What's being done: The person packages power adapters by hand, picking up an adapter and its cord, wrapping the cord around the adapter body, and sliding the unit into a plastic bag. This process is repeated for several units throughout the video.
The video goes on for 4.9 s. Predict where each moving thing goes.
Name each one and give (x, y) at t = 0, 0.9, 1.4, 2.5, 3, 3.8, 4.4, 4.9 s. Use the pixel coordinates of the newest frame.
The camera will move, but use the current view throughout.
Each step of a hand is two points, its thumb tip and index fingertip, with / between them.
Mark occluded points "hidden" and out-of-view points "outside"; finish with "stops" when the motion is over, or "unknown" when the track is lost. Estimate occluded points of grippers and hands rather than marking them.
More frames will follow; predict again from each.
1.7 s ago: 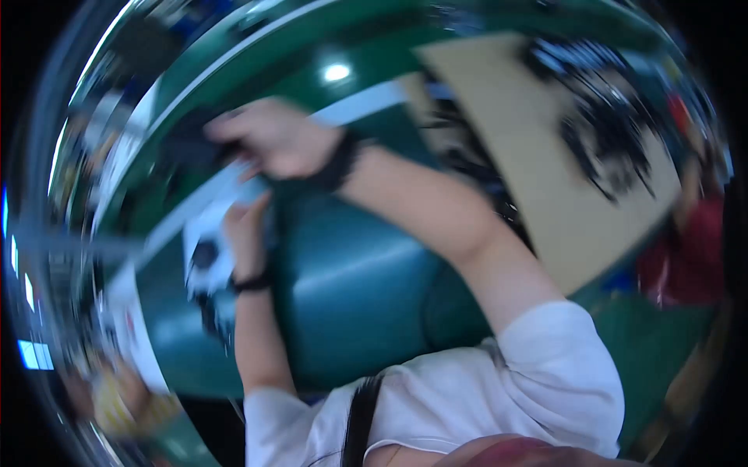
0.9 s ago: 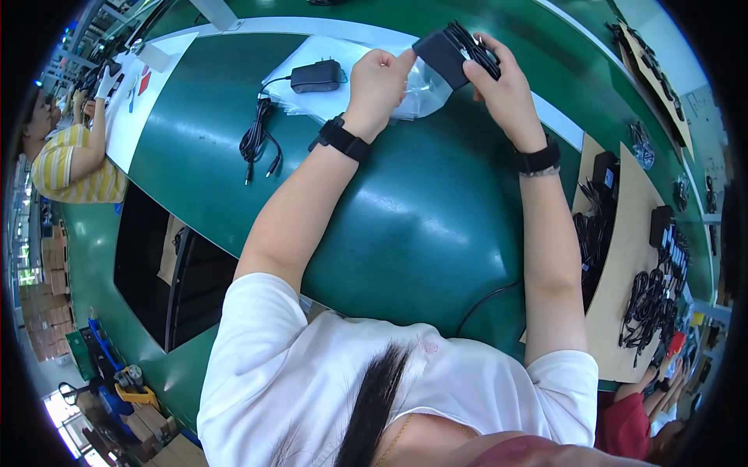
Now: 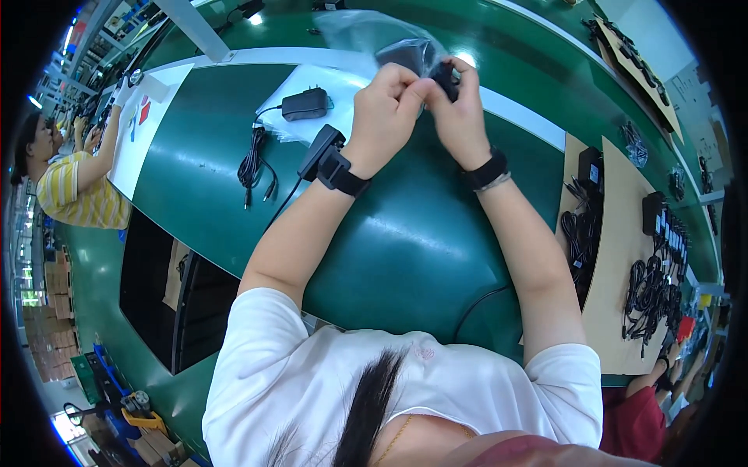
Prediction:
black power adapter with cord: (409, 58) (416, 55) (366, 24) (367, 38) (373, 62) (314, 51) (341, 54) (363, 50)
clear plastic bag: (380, 44) (393, 39) (357, 15) (382, 41) (386, 66) (332, 22) (391, 45) (385, 54)
left hand: (429, 86)/(419, 89) (446, 91)/(431, 89) (441, 83)/(428, 74) (395, 53)/(396, 34) (387, 70)/(394, 60) (302, 35)/(305, 27) (368, 57)/(365, 38) (384, 59)/(385, 44)
right hand: (428, 83)/(438, 67) (433, 78)/(423, 71) (392, 44)/(412, 9) (405, 69)/(415, 32) (399, 96)/(403, 44) (462, 36)/(456, 50) (430, 47)/(419, 40) (418, 52)/(419, 40)

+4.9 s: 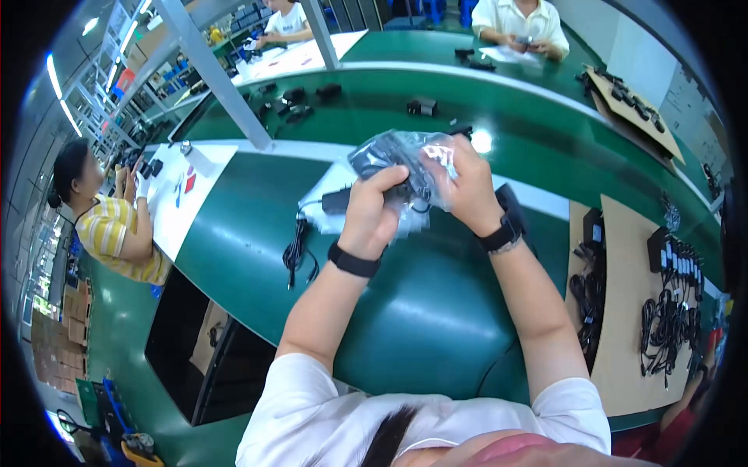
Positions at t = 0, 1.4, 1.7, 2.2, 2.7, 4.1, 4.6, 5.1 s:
black power adapter with cord: (386, 161) (416, 167) (419, 186) (419, 179) (422, 183) hidden (598, 160) (598, 160)
clear plastic bag: (403, 163) (449, 137) (418, 166) (431, 155) (417, 164) hidden (597, 161) (597, 161)
black power adapter with cord: (422, 107) (422, 107) (422, 107) (422, 107) (422, 107) (422, 107) (422, 129) (399, 130)
left hand: (403, 167)/(403, 154) (424, 176)/(415, 144) (418, 174)/(416, 162) (409, 167)/(406, 169) (379, 158)/(385, 170) (220, 166)/(230, 151) unknown
right hand: (428, 161)/(429, 150) (455, 138)/(440, 136) (429, 169)/(425, 160) (429, 163)/(425, 158) (440, 149)/(429, 155) (560, 142)/(561, 134) (518, 138)/(517, 130) (525, 97)/(517, 76)

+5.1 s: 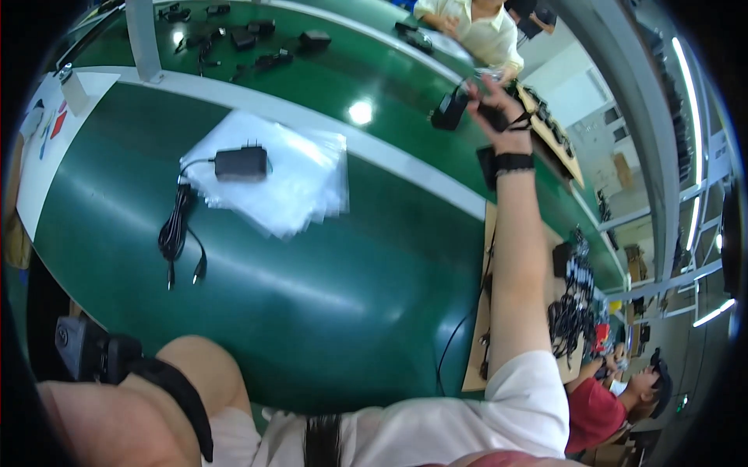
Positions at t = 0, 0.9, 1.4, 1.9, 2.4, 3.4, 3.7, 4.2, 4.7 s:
black power adapter with cord: (451, 107) (392, 88) (281, 89) (370, 269) (291, 279) (317, 184) (294, 87) (265, 35) (360, 164)
right hand: (485, 100)/(480, 76) (499, 197)/(493, 137) (538, 174)/(548, 127) (592, 290)/(598, 268) (606, 288)/(616, 253) (620, 229)/(633, 193) (480, 235)/(487, 144) (420, 213)/(410, 171) (486, 146)/(460, 134)

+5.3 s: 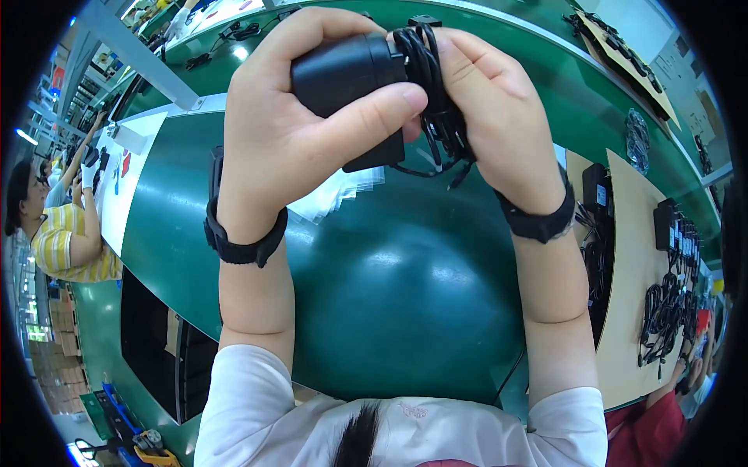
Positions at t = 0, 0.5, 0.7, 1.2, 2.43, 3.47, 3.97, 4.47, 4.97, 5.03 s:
black power adapter with cord: (356, 93) (346, 100) (387, 79) (356, 87) (388, 75) (373, 82) (607, 70) (491, 47) (407, 49) (414, 45)
clear plastic bag: hidden hidden hidden hidden hidden hidden (334, 154) (280, 134) (357, 115) (363, 109)
left hand: (401, 101)/(369, 39) (390, 117)/(335, 16) (403, 81)/outside (380, 100)/(349, 15) (441, 107)/(386, 35) (340, 62)/(329, 16) (339, 180)/(320, 180) (292, 119)/(288, 131) (383, 133)/(338, 144) (384, 125)/(340, 137)
right hand: (425, 43)/(377, 53) (481, 55)/outside (487, 60)/outside (490, 47)/outside (452, 56)/(427, 29) (411, 100)/(424, 23) (637, 19)/(593, 7) unknown

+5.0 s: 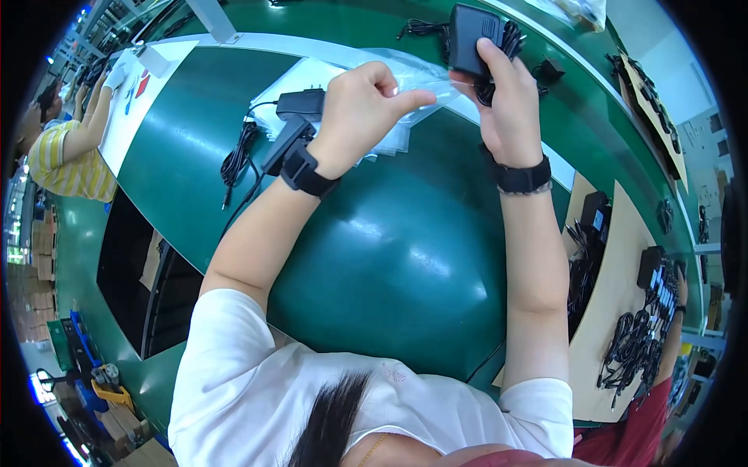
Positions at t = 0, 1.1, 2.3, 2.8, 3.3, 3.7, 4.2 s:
black power adapter with cord: (477, 42) (440, 45) (365, 65) (296, 68) (390, 68) (312, 50) (358, 63)
clear plastic bag: (415, 82) (407, 24) (374, 46) (341, 82) (431, 85) (383, 31) (437, 42)
left hand: (429, 101)/(384, 101) (431, 79)/(417, 79) (368, 25)/outside (386, 56)/(397, 47) (413, 70)/(419, 63) (360, 38)/(364, 26) (411, 63)/(410, 42)
right hand: (489, 43)/(475, 43) (446, 61)/(436, 59) (423, 84)/(408, 40) (398, 87)/(408, 52) (415, 107)/(418, 57) (501, 53)/(501, 9) (462, 54)/(427, 44)

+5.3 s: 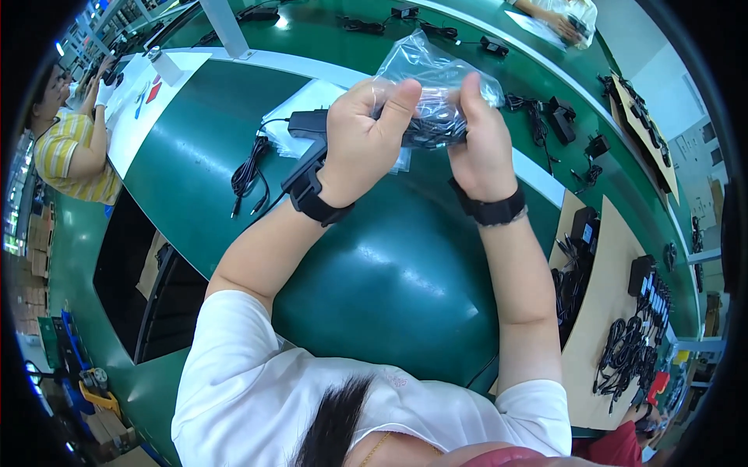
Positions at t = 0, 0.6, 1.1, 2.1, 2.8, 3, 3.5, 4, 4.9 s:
black power adapter with cord: (427, 119) (424, 122) (395, 123) hidden (501, 95) stops
clear plastic bag: (430, 88) (433, 102) (405, 108) (501, 95) stops
black power adapter with cord: (404, 13) (404, 13) (404, 13) (404, 13) (444, 37) (411, 7) (300, 37) (296, 44) (378, 85)
left hand: (415, 92)/(411, 108) (407, 74)/(430, 75) (392, 70)/(402, 77) (68, 105)/(87, 66) (156, 34)/(205, 18) (352, 39)/(400, 74) (297, 25)/(315, 28) (253, 32)/outside (387, 91)/(382, 59)
right hand: (474, 74)/(431, 83) (479, 76)/(442, 79) (427, 107)/(420, 95) (411, 43)/(417, 19) outside outside (421, 210)/(387, 185) (419, 94)/(428, 68) (428, 95)/(427, 53)

